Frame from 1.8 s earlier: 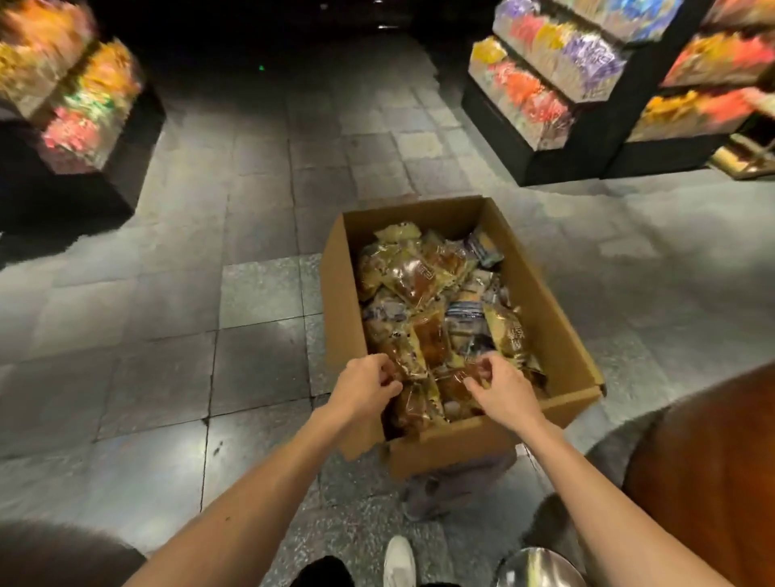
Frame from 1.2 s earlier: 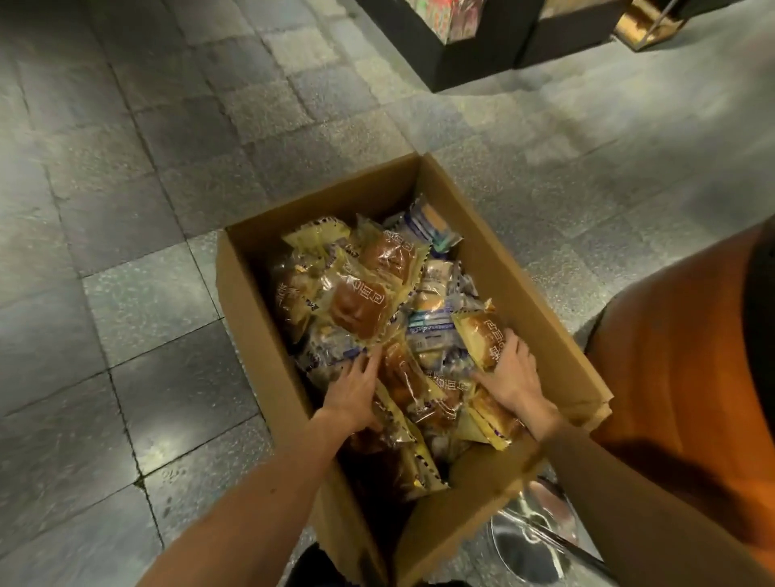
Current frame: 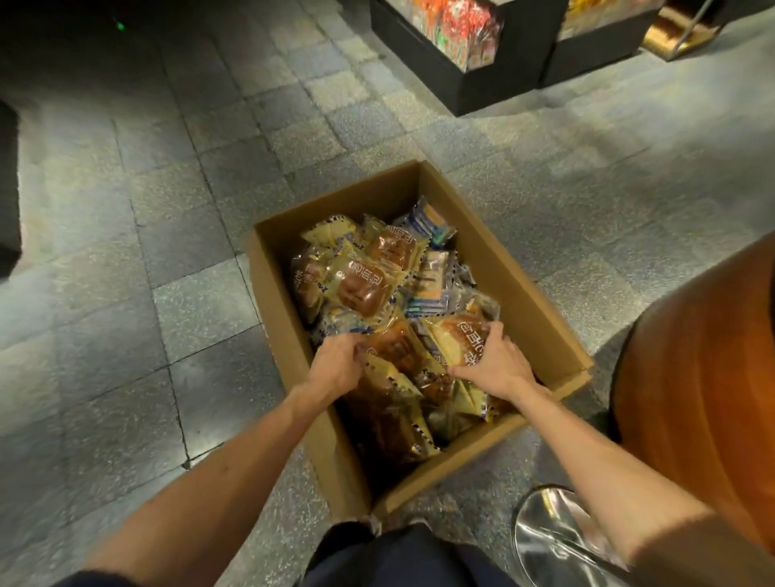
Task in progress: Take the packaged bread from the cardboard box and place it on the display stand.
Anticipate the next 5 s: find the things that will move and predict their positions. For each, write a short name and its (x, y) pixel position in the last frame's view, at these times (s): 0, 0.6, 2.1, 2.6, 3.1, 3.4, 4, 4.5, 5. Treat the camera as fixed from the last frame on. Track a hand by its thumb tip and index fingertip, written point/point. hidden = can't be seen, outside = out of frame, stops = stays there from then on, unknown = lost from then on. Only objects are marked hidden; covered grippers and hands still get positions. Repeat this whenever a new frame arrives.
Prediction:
yellow packaged bread: (379, 381) outside hidden hidden hidden hidden hidden hidden hidden
yellow packaged bread: (458, 341) (201, 381) hidden hidden hidden hidden hidden hidden hidden
left hand: (354, 353)/(368, 346) outside unknown
right hand: (443, 372)/(488, 325) (146, 497)/(209, 361) unknown

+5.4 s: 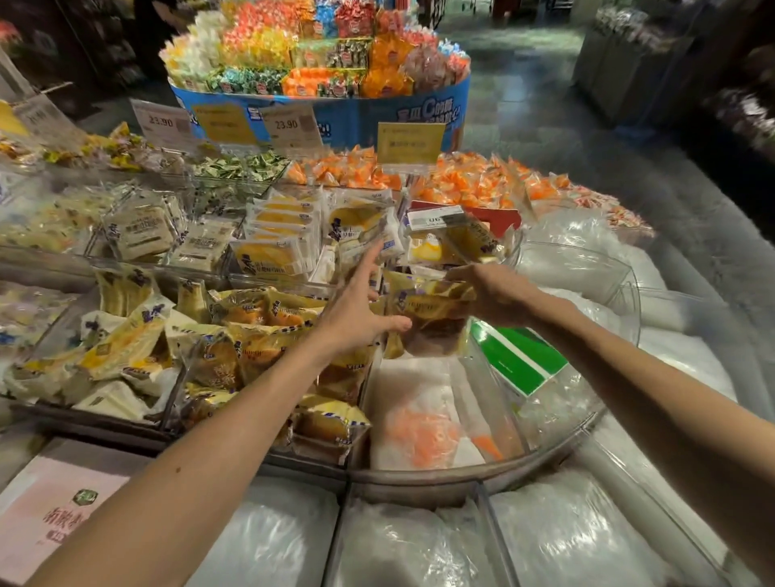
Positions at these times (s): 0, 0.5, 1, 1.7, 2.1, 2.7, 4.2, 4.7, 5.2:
yellow packaged bread: (427, 309) (414, 313) stops
yellow packaged bread: hidden hidden hidden hidden hidden hidden hidden outside (561, 455)
left hand: (414, 320)/(383, 236) (396, 321)/(394, 283) (404, 311)/(389, 321) unknown
right hand: (444, 310)/(438, 284) (424, 324)/(445, 295) (453, 357)/(464, 342) unknown

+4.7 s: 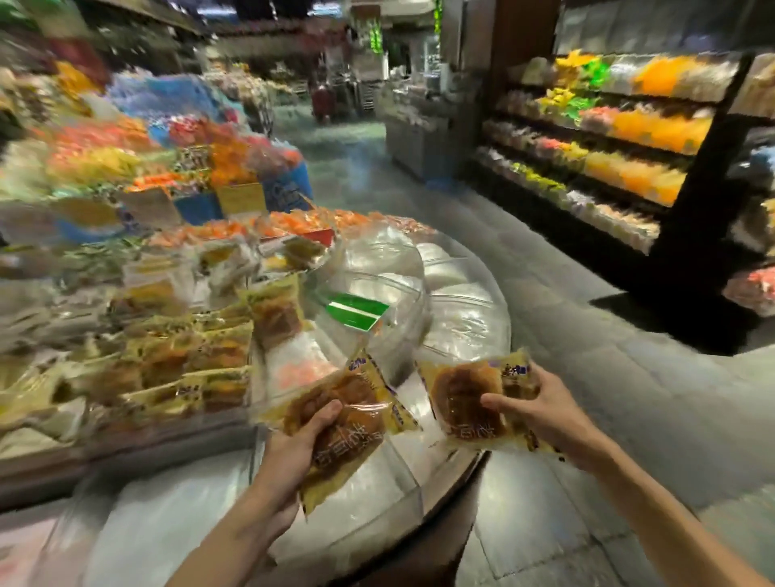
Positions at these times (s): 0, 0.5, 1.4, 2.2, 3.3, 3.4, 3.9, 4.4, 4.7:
yellow packaged bread: (339, 424) (279, 385) (238, 354) (261, 311) (273, 331) (277, 320) stops
yellow packaged bread: (478, 402) (344, 307) (273, 316) hidden (273, 311) stops
left hand: (344, 408)/(339, 398) (290, 363)/(264, 382) (251, 350)/(230, 363) (255, 304)/(249, 327) (260, 348)/(235, 330) (253, 340)/(242, 337) (511, 354)/(504, 351) outside outside
right hand: (484, 408)/(491, 377) (343, 319)/(348, 288) (279, 341)/(253, 306) (282, 312)/(285, 317) (291, 343)/(301, 322) (302, 339)/(310, 323) (544, 421)/(542, 436) outside unknown

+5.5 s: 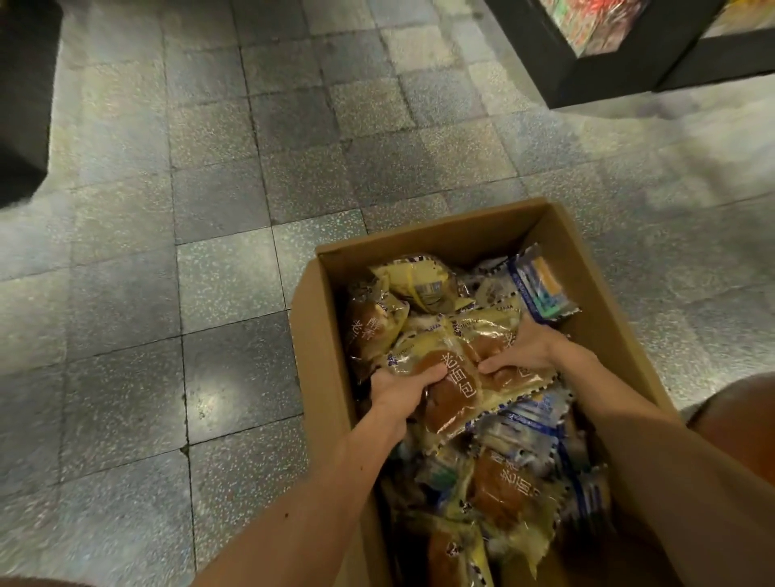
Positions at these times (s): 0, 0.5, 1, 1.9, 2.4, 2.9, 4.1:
yellow packaged bread: (444, 385) (387, 428) hidden hidden hidden hidden hidden
yellow packaged bread: (503, 353) (487, 371) outside hidden hidden hidden hidden
left hand: (448, 369)/(404, 369) (407, 430)/(348, 367) unknown
right hand: (475, 374)/(507, 334) (447, 424)/(462, 351) unknown

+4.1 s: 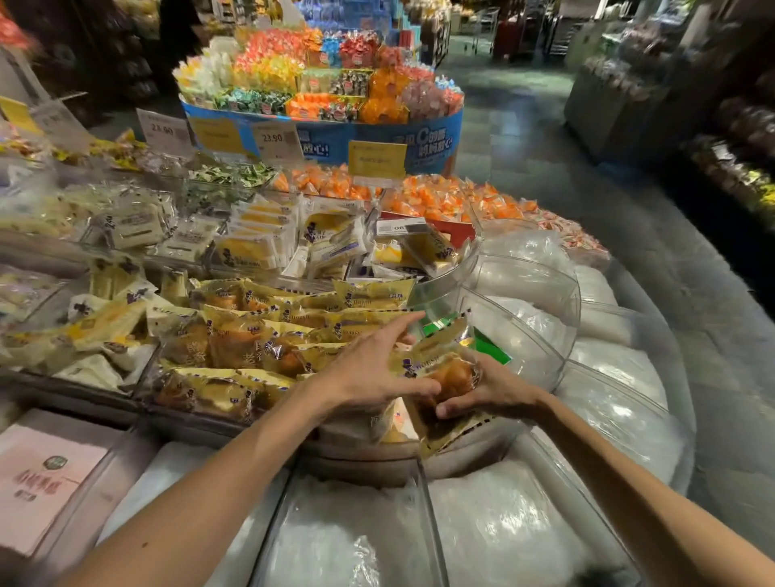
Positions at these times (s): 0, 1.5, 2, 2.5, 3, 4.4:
yellow packaged bread: (446, 381) (425, 340) hidden hidden hidden hidden
left hand: (440, 385)/(424, 309) (432, 343)/(423, 323) (505, 356)/(485, 357) unknown
right hand: (441, 412)/(430, 363) (418, 385)/(431, 329) (516, 454)/(528, 437) unknown

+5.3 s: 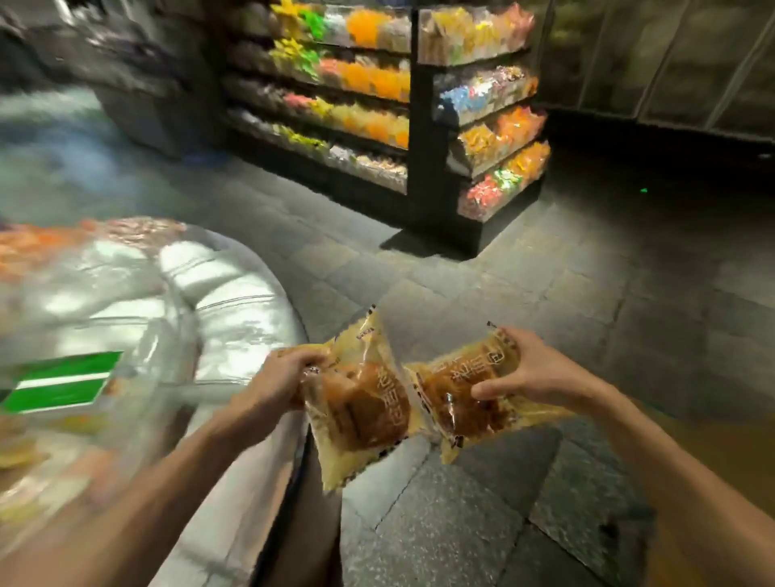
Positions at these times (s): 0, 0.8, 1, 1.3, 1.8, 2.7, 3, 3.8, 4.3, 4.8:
yellow packaged bread: (361, 405) outside outside outside outside outside outside outside outside hidden
yellow packaged bread: (472, 393) (65, 428) (28, 426) (9, 418) outside outside outside outside outside hidden
left hand: (329, 363)/(338, 373) outside outside outside outside outside outside outside outside outside
right hand: (466, 393)/(483, 340) (17, 429)/(51, 414) outside/(7, 422) outside outside outside outside outside outside outside

